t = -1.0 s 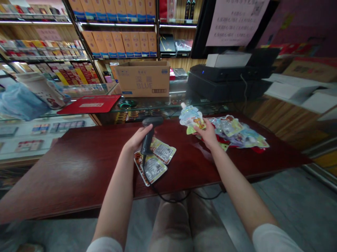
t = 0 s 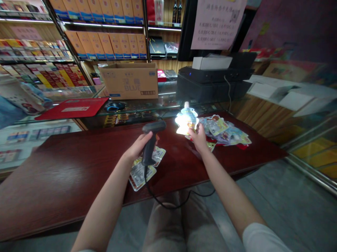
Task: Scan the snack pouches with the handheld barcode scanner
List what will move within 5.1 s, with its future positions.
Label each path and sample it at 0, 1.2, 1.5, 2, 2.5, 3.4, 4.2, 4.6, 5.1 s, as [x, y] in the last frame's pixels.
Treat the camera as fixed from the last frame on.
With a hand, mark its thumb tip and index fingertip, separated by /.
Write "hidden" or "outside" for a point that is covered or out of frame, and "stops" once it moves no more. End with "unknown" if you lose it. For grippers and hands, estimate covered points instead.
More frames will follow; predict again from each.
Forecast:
black handheld barcode scanner: [150, 140] [137, 136] [136, 136] [138, 138] [138, 137] [138, 139] [153, 143] [161, 147] [159, 147]
blue and yellow spouted pouch: hidden [203, 125] [194, 127] [188, 129] stops
yellow and silver snack packet: [158, 155] [158, 155] [158, 155] [158, 155] [158, 155] [154, 153] [179, 133] [190, 128] [190, 126]
large yellow snack packet with red logo: [217, 126] [216, 120] [216, 118] [216, 121] [216, 123] [214, 129] stops
left hand: [152, 132]/[157, 139] [142, 128]/[143, 135] [142, 128]/[143, 135] [144, 129]/[145, 135] [144, 128]/[145, 135] [144, 130]/[146, 137] [159, 134]/[161, 141] [168, 141]/[169, 147] [166, 141]/[169, 147]

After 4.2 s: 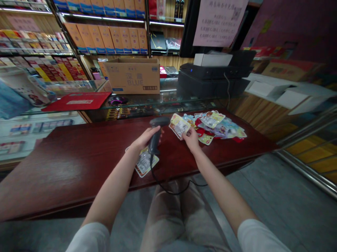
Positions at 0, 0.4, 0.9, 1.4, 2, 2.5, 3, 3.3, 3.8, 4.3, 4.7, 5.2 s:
black handheld barcode scanner: [156, 134] [164, 137] [162, 137] [158, 135] [158, 133] [155, 132] [154, 131] [154, 131] [147, 130] [138, 136] [150, 133] [152, 126]
yellow and silver snack packet: [180, 126] [190, 121] [190, 121] [190, 123] [172, 131] [174, 127] [179, 125] [178, 126] [183, 129] stops
yellow and silver snack packet: [145, 162] [145, 162] [145, 162] [145, 162] [145, 162] [145, 162] [145, 162] [145, 162] [145, 162] [145, 162] [145, 162] [165, 146]
left hand: [162, 126]/[163, 132] [170, 131]/[170, 138] [169, 131]/[171, 138] [164, 126]/[167, 133] [162, 125]/[164, 132] [159, 123]/[162, 130] [158, 122]/[161, 129] [159, 122]/[162, 130] [150, 121]/[155, 128] [140, 127]/[144, 134] [151, 121]/[155, 130] [152, 118]/[157, 125]
right hand: [181, 133]/[186, 129] [187, 129]/[189, 124] [188, 130]/[191, 123] [187, 130]/[193, 126] [179, 137]/[177, 131] [174, 139]/[173, 134] [180, 138]/[180, 133] [182, 138]/[181, 134] [182, 138]/[181, 134] [176, 139]/[174, 135] [179, 136]/[177, 134] [171, 150]/[172, 142]

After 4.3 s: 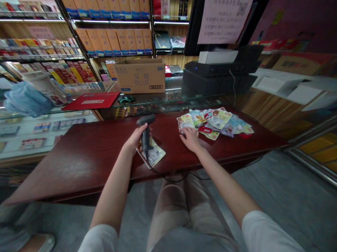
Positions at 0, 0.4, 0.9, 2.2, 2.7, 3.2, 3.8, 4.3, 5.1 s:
black handheld barcode scanner: [146, 132] [157, 129] [159, 122] [174, 132] [171, 128] [171, 127] [172, 128] [175, 126] [205, 118]
yellow and silver snack packet: [153, 153] [153, 153] [172, 140] [195, 112] [192, 118] [190, 118] stops
left hand: [148, 123]/[151, 130] [158, 118]/[161, 126] [158, 115]/[164, 121] [180, 125]/[180, 133] [175, 121]/[177, 128] [174, 120]/[175, 127] [175, 121]/[177, 127] [177, 123]/[174, 124] [177, 126]/[175, 123]
right hand: [181, 134]/[179, 131] [184, 132]/[182, 130] [177, 145]/[178, 138] [195, 119]/[199, 117] [194, 120]/[198, 120] unknown

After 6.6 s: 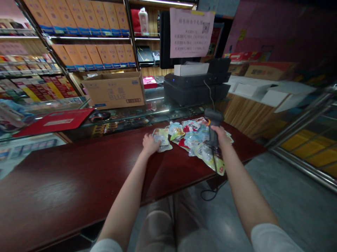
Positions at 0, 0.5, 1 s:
black handheld barcode scanner: [213, 127] [197, 131] [204, 125]
left hand: [159, 141]/[152, 134] [170, 142]/[164, 137] [193, 161]/[195, 152]
right hand: [210, 128]/[208, 128] [195, 130]/[193, 132] [203, 123]/[199, 125]

